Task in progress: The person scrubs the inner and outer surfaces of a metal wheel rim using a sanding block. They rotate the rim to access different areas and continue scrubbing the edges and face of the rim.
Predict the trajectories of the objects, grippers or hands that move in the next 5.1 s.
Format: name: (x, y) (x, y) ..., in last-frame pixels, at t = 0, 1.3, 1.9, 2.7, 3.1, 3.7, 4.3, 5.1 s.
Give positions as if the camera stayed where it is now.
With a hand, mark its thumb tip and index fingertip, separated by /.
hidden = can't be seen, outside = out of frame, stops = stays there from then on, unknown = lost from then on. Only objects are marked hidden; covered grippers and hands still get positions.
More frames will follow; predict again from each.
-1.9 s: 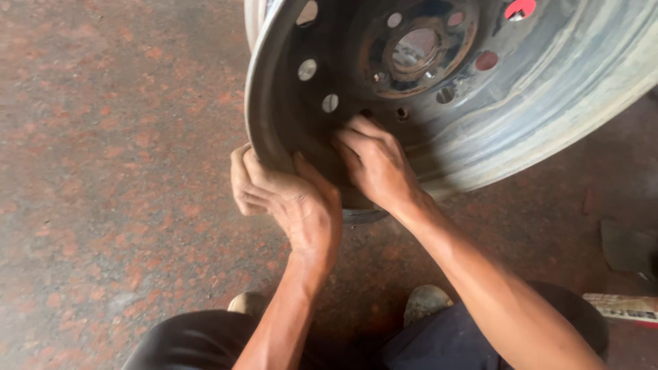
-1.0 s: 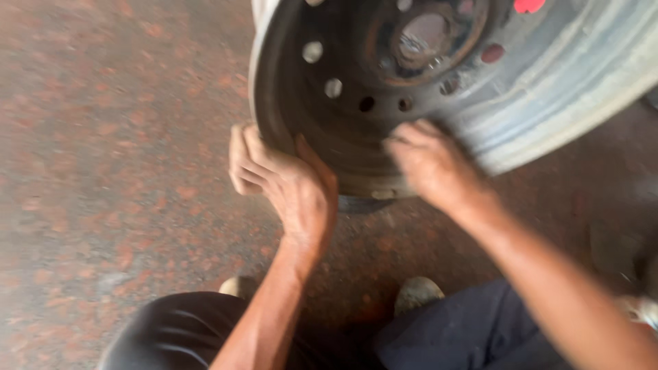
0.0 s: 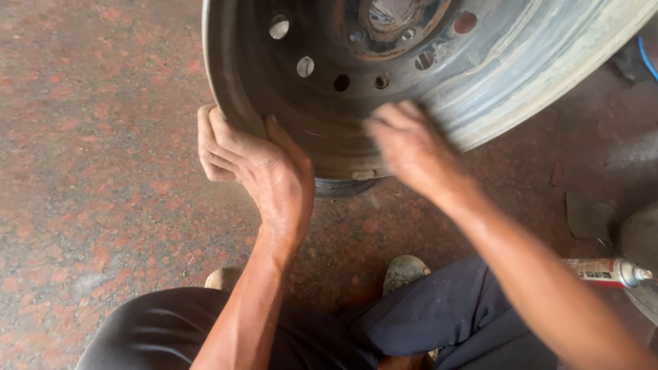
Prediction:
steel wheel rim: (406, 36) (401, 39) (407, 27) (381, 50) (380, 51) (394, 42) stops
left hand: (268, 124)/(219, 107) (265, 120)/(211, 108) (265, 122)/(212, 114) (258, 141)/(251, 102) (264, 149)/(256, 105) (384, 157)/(378, 119) (397, 158)/(389, 114) (373, 140)/(382, 127)
right hand: (382, 140)/(370, 126) (365, 151)/(364, 152) (483, 120)/(473, 128) (450, 119)/(446, 135) (456, 109)/(450, 119) (398, 136)/(394, 125) (411, 130)/(403, 120) (412, 153)/(404, 125)

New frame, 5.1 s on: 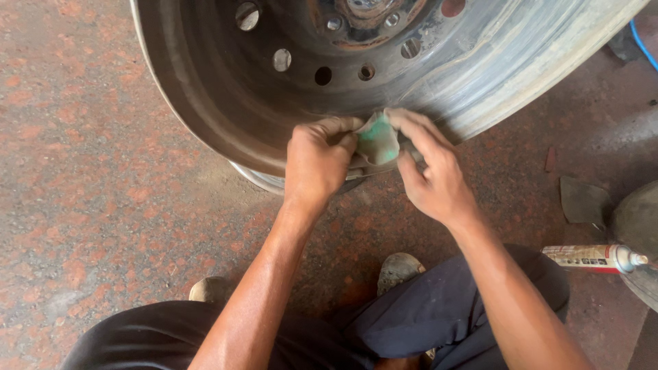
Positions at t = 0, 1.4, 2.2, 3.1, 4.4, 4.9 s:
steel wheel rim: (368, 26) (351, 39) (372, 37) (375, 30) (361, 33) (356, 35)
small reddish sandpaper piece: (376, 140) (412, 151) hidden (479, 110) hidden hidden
left hand: (354, 136)/(364, 120) (315, 165)/(338, 161) (320, 166)/(337, 160) (316, 170)/(342, 166) (322, 175)/(334, 169) (315, 177)/(332, 160)
right hand: (399, 148)/(388, 116) (435, 153)/(421, 144) (465, 153)/(467, 160) (479, 122)/(465, 102) (409, 154)/(407, 140) (401, 166)/(397, 155)

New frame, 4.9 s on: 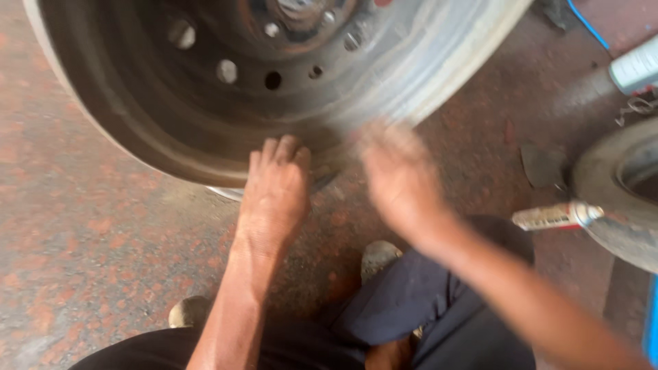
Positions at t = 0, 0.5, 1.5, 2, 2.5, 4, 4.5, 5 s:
steel wheel rim: (290, 29) (291, 31) (305, 34) (304, 12) outside (298, 40) (293, 35) (286, 23)
small reddish sandpaper piece: hidden hidden hidden (330, 138) (235, 140) hidden hidden hidden
left hand: (287, 177)/(301, 157) (288, 175)/(304, 155) (159, 154)/(115, 93) (148, 149)/(104, 117) (152, 141)/(96, 97) (150, 155)/(146, 140) (149, 163)/(136, 136) (201, 166)/(166, 162)
right hand: (369, 153)/(363, 143) (407, 132)/(390, 113) (342, 171)/(321, 148) (351, 162)/(328, 121) (264, 160)/(241, 133) (286, 179)/(257, 146) (332, 177)/(308, 150) (345, 144)/(342, 123)

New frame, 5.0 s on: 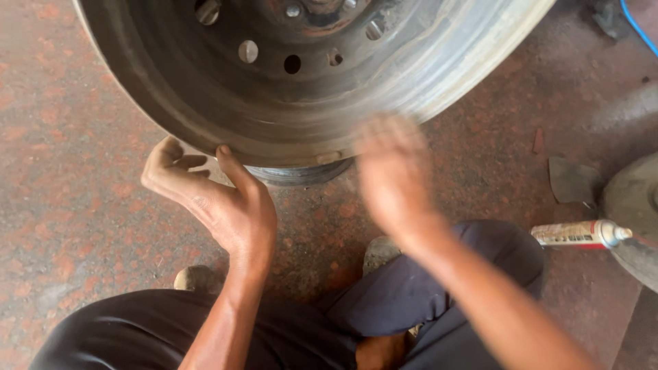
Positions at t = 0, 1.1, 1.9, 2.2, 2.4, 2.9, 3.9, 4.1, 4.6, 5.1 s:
steel wheel rim: (319, 15) (318, 13) outside outside outside outside outside outside outside outside
small reddish sandpaper piece: hidden (320, 139) outside outside outside (470, 45) (347, 125) (327, 138) (377, 109) (317, 136)
left hand: (220, 154)/(186, 147) (251, 138)/(238, 128) (256, 124)/(238, 100) (261, 119)/(236, 96) (221, 75)/(237, 99) outside outside/(137, 25) (136, 14)/(125, 30) (254, 137)/(179, 136) (264, 136)/(169, 128)
right hand: (366, 144)/(364, 123) (341, 155)/(321, 133) outside outside outside (500, 35)/(490, 13) (387, 124)/(375, 109) (339, 161)/(327, 138) (386, 116)/(373, 99) (338, 149)/(322, 122)

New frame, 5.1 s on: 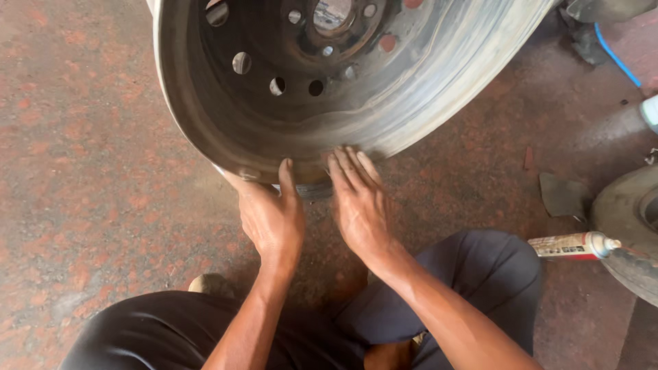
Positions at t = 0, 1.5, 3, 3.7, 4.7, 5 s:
steel wheel rim: (339, 37) outside (310, 77) (320, 54) (343, 73) (313, 111)
small reddish sandpaper piece: (330, 160) outside (473, 149) (418, 168) outside outside
left hand: (284, 161)/(205, 154) (212, 61)/(220, 58) (331, 174)/(302, 154) (453, 61)/(397, 65) outside outside/(238, 1)
right hand: (348, 171)/(335, 149) outside (488, 136)/(468, 136) (434, 163)/(424, 156) outside outside

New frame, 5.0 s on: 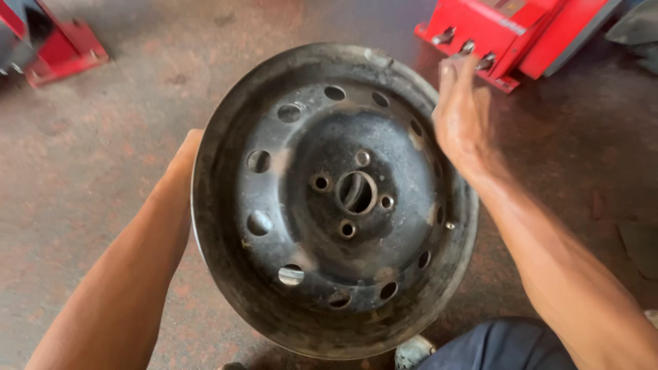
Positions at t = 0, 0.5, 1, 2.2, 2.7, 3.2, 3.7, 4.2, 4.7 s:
steel wheel rim: (337, 200) (322, 204) (302, 177) (328, 177) (307, 171) (329, 178) (329, 178) (334, 169) (339, 169)
small reddish sandpaper piece: (450, 68) (466, 103) (480, 136) hidden hidden (378, 308) (260, 317) hidden hidden
left hand: (245, 126)/(253, 137) (162, 82)/(189, 98) (354, 299)/(302, 270) (424, 279)/(366, 289) (389, 261)/(345, 265) (268, 295)/(229, 269) (240, 308)/(259, 303) (246, 284)/(252, 288) (242, 281)/(224, 280)
right hand: (446, 70)/(463, 58) (408, 82)/(423, 77) (506, 124)/(490, 115) (437, 223)/(431, 219) (419, 241)/(415, 241) (367, 312)/(374, 292) (271, 343)/(254, 323) (266, 242)/(271, 180) (264, 237)/(272, 177)

